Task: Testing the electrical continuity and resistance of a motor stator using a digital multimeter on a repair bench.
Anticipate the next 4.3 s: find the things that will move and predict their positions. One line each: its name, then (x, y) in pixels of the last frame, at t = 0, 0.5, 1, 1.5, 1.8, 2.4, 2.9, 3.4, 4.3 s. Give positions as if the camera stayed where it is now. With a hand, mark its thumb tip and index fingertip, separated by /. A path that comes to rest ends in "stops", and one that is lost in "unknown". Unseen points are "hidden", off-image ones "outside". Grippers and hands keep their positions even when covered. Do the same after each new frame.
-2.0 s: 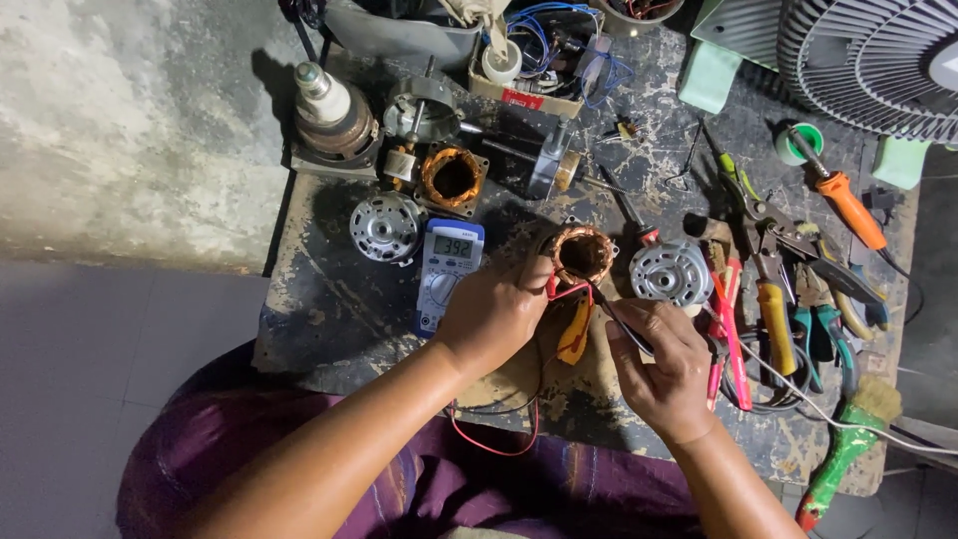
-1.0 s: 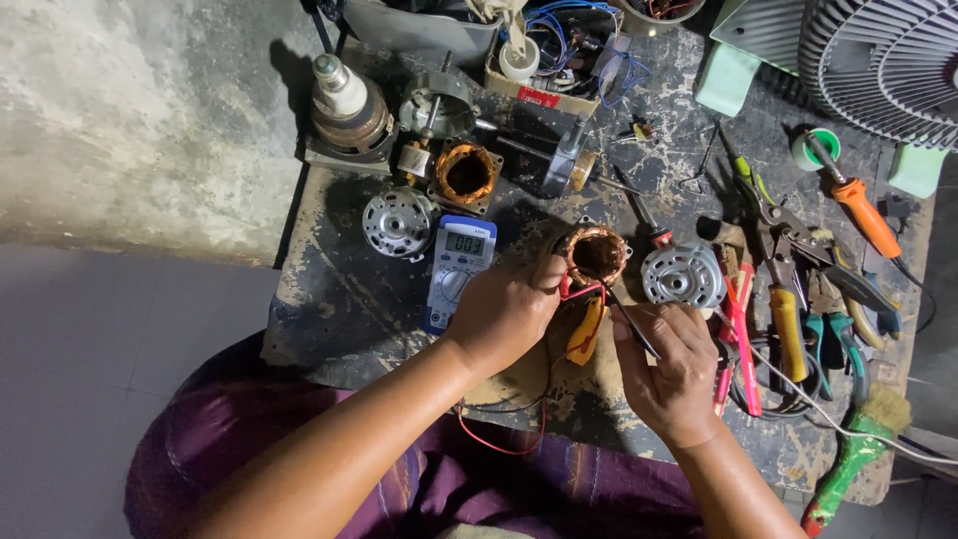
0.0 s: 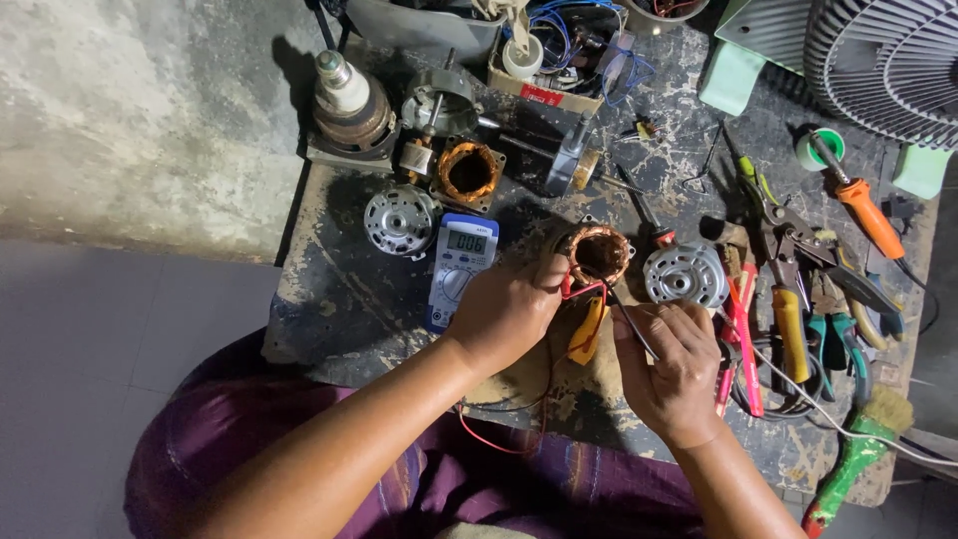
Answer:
red multimeter probe: (566, 284) (565, 284) (565, 283) (564, 283) (563, 284) (565, 283) (564, 284) (571, 271) (595, 268)
black multimeter probe: (627, 314) (625, 313) (625, 312) (622, 312) (621, 312) (623, 313) (622, 314) (634, 309) (674, 290)
left hand: (549, 285)/(563, 243) (551, 283)/(560, 260) (550, 289)/(558, 259) (550, 286)/(559, 254) (551, 285)/(560, 258) (551, 287)/(561, 256) (549, 284)/(560, 260) (559, 276)/(559, 265) (590, 275)/(586, 264)
right hand: (616, 315)/(616, 314) (614, 313)/(611, 314) (614, 313)/(614, 313) (613, 316)/(613, 316) (612, 315)/(612, 315) (613, 315)/(611, 314) (613, 316)/(611, 315) (622, 308)/(620, 307) (657, 286)/(656, 287)

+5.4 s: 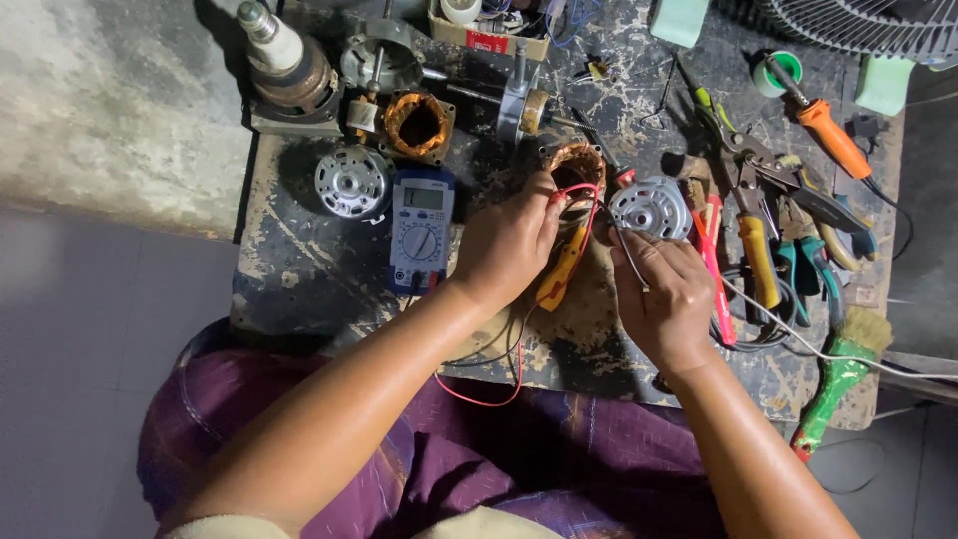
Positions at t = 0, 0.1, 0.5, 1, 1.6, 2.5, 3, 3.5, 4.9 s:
red multimeter probe: (560, 195) (559, 196) (560, 195) (559, 195) (606, 150) (606, 150) (606, 150) (606, 150) (582, 170)
black multimeter probe: (621, 240) (620, 241) (618, 234) (619, 235) (631, 255) (669, 333) (745, 363) (699, 303) (625, 220)
left hand: (559, 205)/(553, 192) (557, 204)/(552, 194) (559, 205)/(552, 196) (557, 206)/(551, 195) (270, 376)/(272, 325) (186, 380)/(178, 376) outside (466, 433)/(483, 384) (570, 186)/(577, 172)
right hand: (618, 247)/(617, 237) (617, 247)/(615, 235) (615, 243)/(614, 233) (615, 241)/(612, 234) (604, 282)/(612, 272) (670, 347)/(670, 339) (729, 400)/(731, 380) (682, 327)/(674, 315) (628, 238)/(615, 235)

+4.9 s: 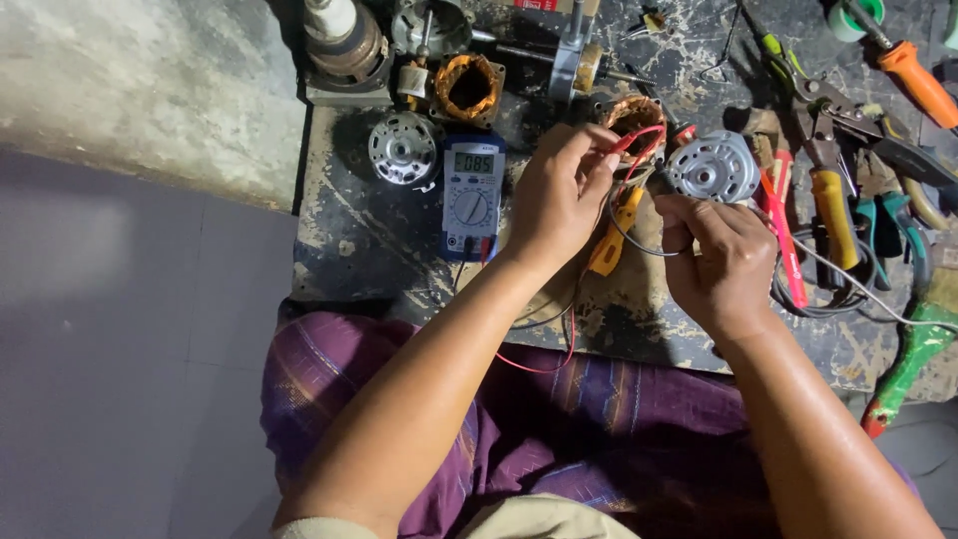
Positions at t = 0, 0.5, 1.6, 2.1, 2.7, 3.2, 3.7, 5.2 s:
red multimeter probe: (621, 144) (623, 135) (579, 144) (582, 144) (586, 148) stops
black multimeter probe: (668, 192) (661, 192) (626, 216) (626, 208) (627, 208) (625, 206) (623, 201) (638, 190)
left hand: (609, 160)/(616, 145) (621, 153)/(628, 120) (587, 152)/(589, 149) (586, 148)/(587, 145) (596, 152)/(594, 150) (593, 153)/(591, 144) (594, 155)/(593, 138) (595, 161)/(594, 145)
right hand: (671, 210)/(657, 208) (670, 219)/(654, 205) (653, 229)/(651, 204) (644, 231)/(653, 204) (651, 228)/(646, 208) (650, 226)/(643, 210) (645, 223)/(636, 208) (668, 201)/(651, 194)

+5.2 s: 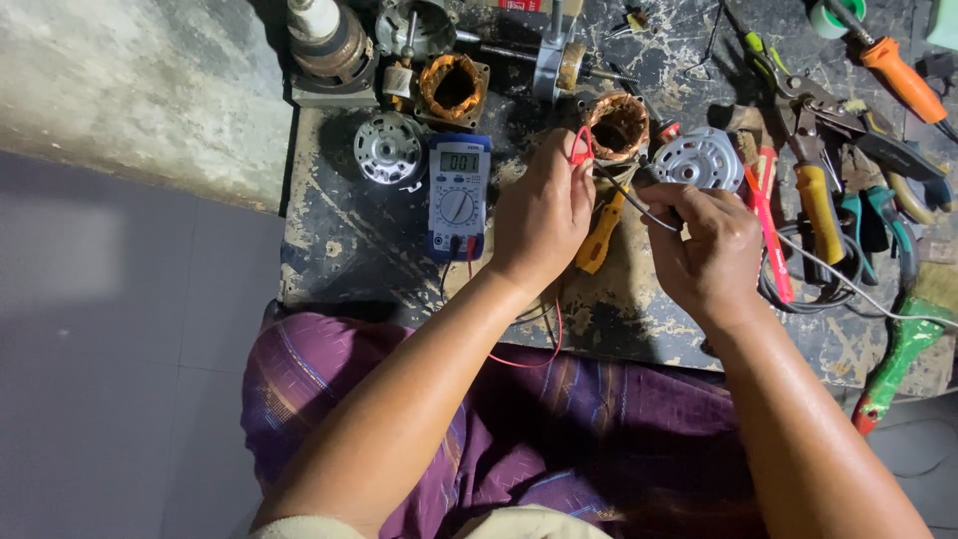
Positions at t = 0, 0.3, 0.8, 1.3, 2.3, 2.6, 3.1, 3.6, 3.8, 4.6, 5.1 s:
red multimeter probe: (579, 156) (578, 155) (579, 152) (579, 152) (579, 153) (579, 154) (570, 150) (538, 129) (532, 119) (539, 109) (545, 110)
black multimeter probe: (627, 193) (627, 196) (630, 198) (627, 201) (651, 168) (650, 169) (653, 172) (651, 171) stops
left hand: (585, 165)/(583, 150) (582, 163)/(582, 149) (584, 159)/(583, 140) (582, 159)/(580, 137) (585, 160)/(583, 146) (585, 162)/(583, 147) (577, 154)/(580, 150) (545, 142)/(542, 127) (538, 133)/(531, 111) (538, 129)/(534, 99) (539, 126)/(539, 97)
right hand: (657, 204)/(640, 197) (657, 206)/(642, 200) (654, 212)/(641, 200) (651, 211)/(638, 202) (668, 162)/(657, 162) (668, 163)/(656, 163) (665, 162)/(656, 163) (672, 175)/(664, 166) (675, 170)/(670, 166) stops

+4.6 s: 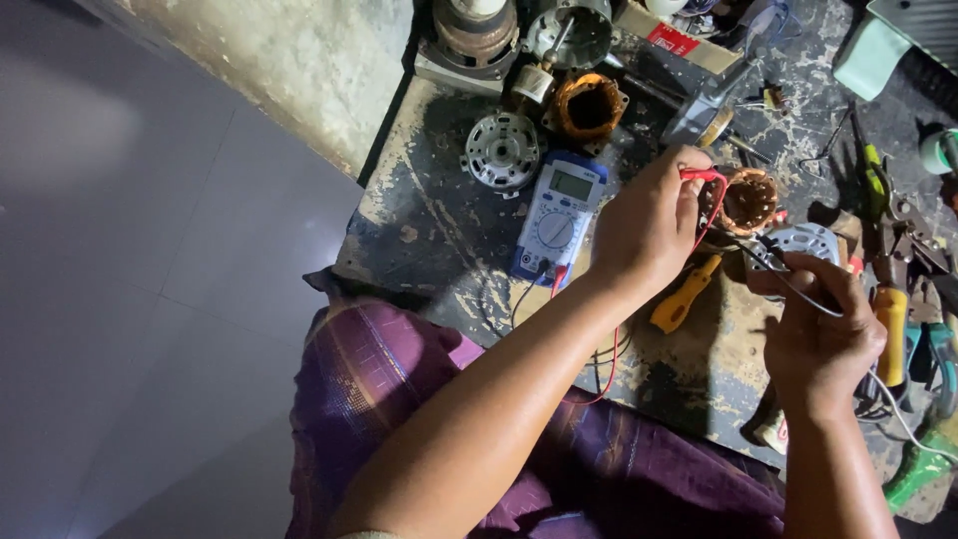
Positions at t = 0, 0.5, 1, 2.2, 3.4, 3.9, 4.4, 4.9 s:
left hand: (687, 193)/(697, 164) (689, 191)/(705, 165) (692, 191)/(709, 165) (695, 180)/(710, 150) (695, 187)/(717, 162) (694, 183)/(713, 162) (694, 184)/(713, 159) (707, 192)/(720, 175)

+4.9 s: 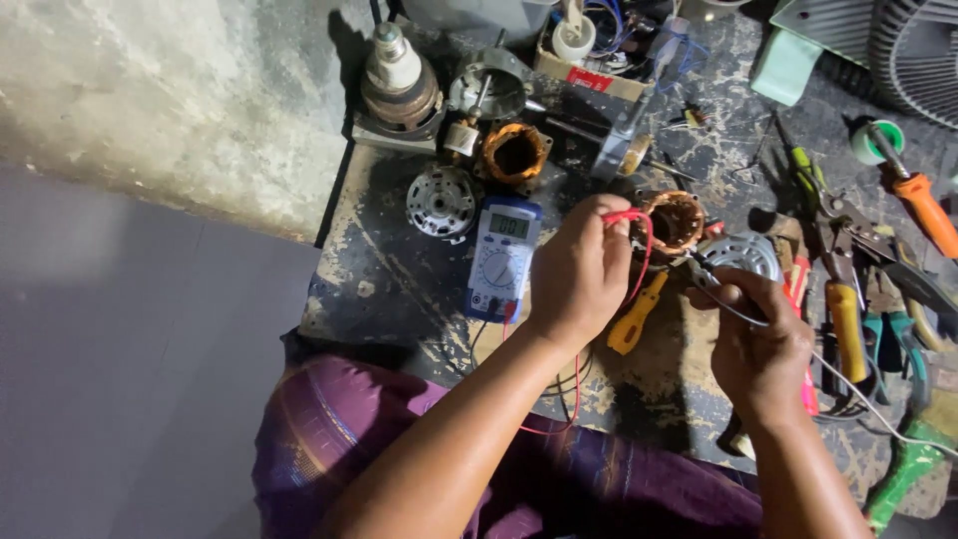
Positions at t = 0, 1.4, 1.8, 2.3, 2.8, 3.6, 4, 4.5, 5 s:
red multimeter probe: (618, 217) (622, 251) (624, 251) (628, 253) (624, 254) (638, 245) (620, 255) (617, 266) (630, 258)
black multimeter probe: (702, 273) (705, 279) (703, 279) (703, 279) (700, 278) (705, 278) (706, 281) (721, 285) (725, 284)
left hand: (615, 226)/(623, 209) (626, 259)/(632, 248) (625, 261)/(634, 251) (626, 262)/(638, 248) (624, 260)/(635, 248) (629, 254)/(638, 240) (622, 263)/(623, 236) (609, 289)/(597, 251) (612, 274)/(620, 261)

